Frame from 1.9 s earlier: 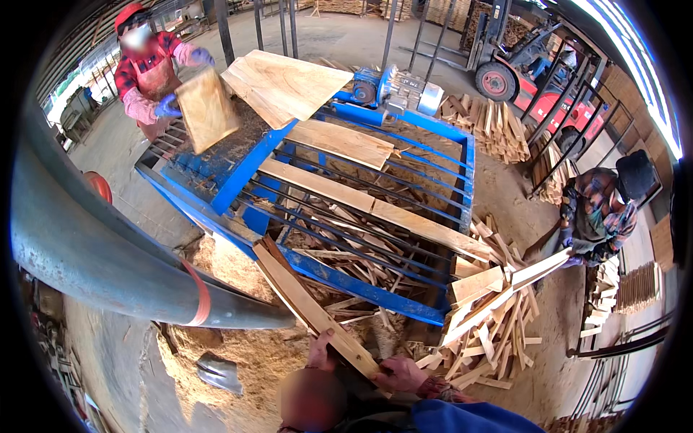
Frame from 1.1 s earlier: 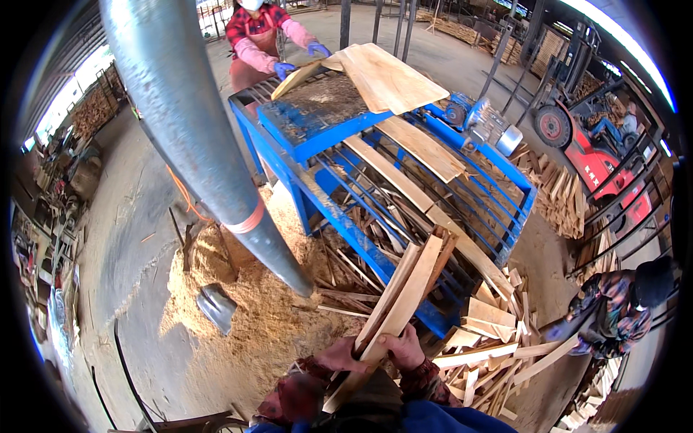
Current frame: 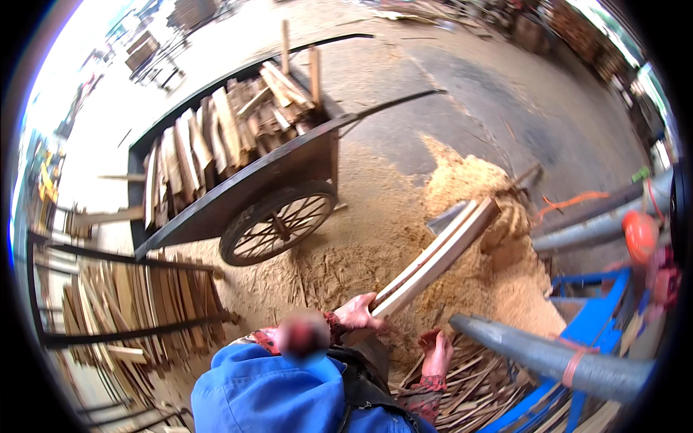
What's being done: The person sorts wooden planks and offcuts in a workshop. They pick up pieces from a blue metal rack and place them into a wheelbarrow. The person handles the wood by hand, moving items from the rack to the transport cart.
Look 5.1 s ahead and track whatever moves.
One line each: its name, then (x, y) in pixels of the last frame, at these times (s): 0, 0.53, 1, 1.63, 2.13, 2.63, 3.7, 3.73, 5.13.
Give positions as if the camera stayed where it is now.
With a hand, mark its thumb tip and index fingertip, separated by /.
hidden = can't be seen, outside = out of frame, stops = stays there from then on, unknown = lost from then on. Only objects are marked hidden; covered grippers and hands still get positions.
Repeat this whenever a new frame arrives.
bundle of wooden offcuts: (435, 258) (263, 147) (275, 88) hidden hidden hidden hidden hidden hidden
left hand: (386, 324)/(380, 308) (283, 188)/(276, 184) (316, 193)/(309, 192) (380, 294)/(376, 294) (413, 348)/(410, 345) (429, 367)/(424, 366) (447, 348)/(441, 348) (446, 351)/(440, 351) (451, 378)/(447, 373)
right hand: (443, 333)/(437, 330) (423, 340)/(421, 341) (398, 352)/(402, 352) (393, 364)/(393, 365) (412, 384)/(413, 382) (418, 393)/(417, 389) (459, 401)/(458, 400) (460, 403)/(459, 403) outside

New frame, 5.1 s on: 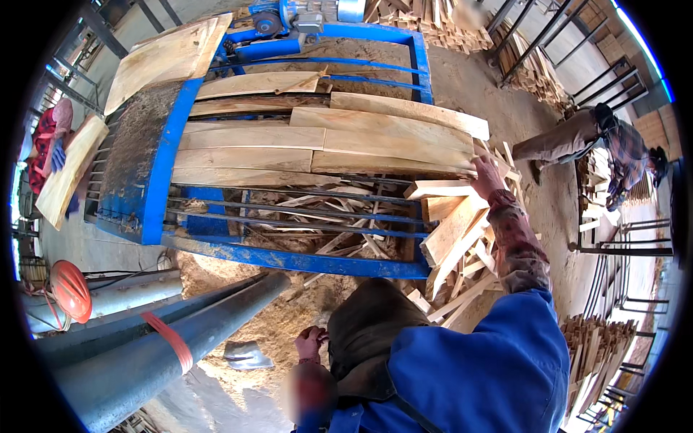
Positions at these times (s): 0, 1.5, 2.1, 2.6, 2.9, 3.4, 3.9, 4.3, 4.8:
long bark-edged wood strip: (392, 165) (354, 253) (427, 268) (514, 281) (544, 280) (328, 243) (281, 298) (281, 307) (298, 291)
pale flat wooden slat: hidden hidden hidden hidden (448, 189) (448, 189) (448, 189) (431, 108) (434, 193)
left hand: (316, 327)/(317, 326) (332, 325)/(331, 317) (340, 331)/(341, 325) (363, 327)/(363, 322) (366, 326)/(366, 319) (349, 307)/(364, 281) (309, 296)/(320, 285) (314, 296)/(325, 287) (331, 286)/(342, 280)
right hand: (474, 180)/(472, 163) (411, 334)/(415, 331) (436, 349)/(433, 353) (486, 345)/(480, 352) (505, 344)/(498, 353) (407, 334)/(408, 331) (442, 144)/(448, 134) (441, 119)/(453, 122) (446, 204)/(440, 187)

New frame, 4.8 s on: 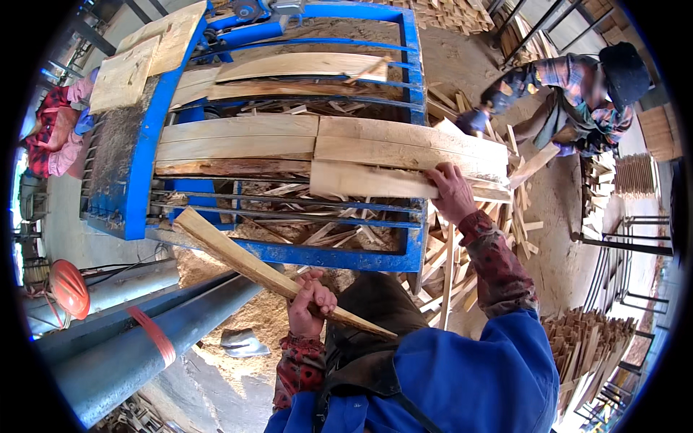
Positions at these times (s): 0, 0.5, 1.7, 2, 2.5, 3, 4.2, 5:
long bark-edged wood strip: (279, 281) (266, 294) (287, 283) (280, 269) (282, 264) (277, 269) (261, 273) (262, 275)
pale flat wooden slat: (406, 182) (346, 218) (246, 289) (239, 284) (242, 282) (240, 290) (229, 292) (223, 284)
pale narrow wooden slat: (414, 192) (369, 197) (237, 300) (226, 296) (232, 291) (232, 299) hidden hidden
left hand: (305, 280)/(318, 273) (296, 294)/(309, 288) (308, 300)/(317, 283) (294, 292)/(306, 278) (302, 283)/(306, 274) (299, 285)/(307, 277) (283, 286)/(290, 279) (280, 285)/(288, 277)
right hand: (436, 191)/(428, 173) (431, 224)/(432, 201) (346, 339)/(343, 294) (342, 333)/(338, 300) (340, 329)/(337, 300) (338, 333)/(331, 303) (325, 335)/(314, 300) (266, 108)/(263, 99)

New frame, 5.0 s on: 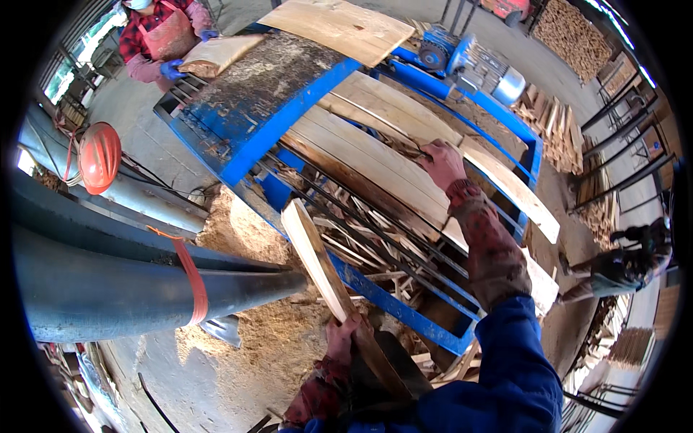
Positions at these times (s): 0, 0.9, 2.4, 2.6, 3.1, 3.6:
long bark-edged wood strip: (339, 298) (341, 295) (344, 321) (343, 320) (345, 315) (344, 313)
pale flat wooden slat: (330, 294) (333, 291) (336, 318) (335, 318) (336, 313) (336, 311)
left hand: (357, 316)/(358, 311) (362, 317)/(362, 313) (350, 337)/(360, 317) (353, 337)/(361, 316) stops
right hand: (422, 162)/(423, 152) (401, 129)/(394, 116) (416, 310)/(417, 297) (424, 236)/(423, 217) (449, 218)/(452, 205) (428, 230)/(421, 208)

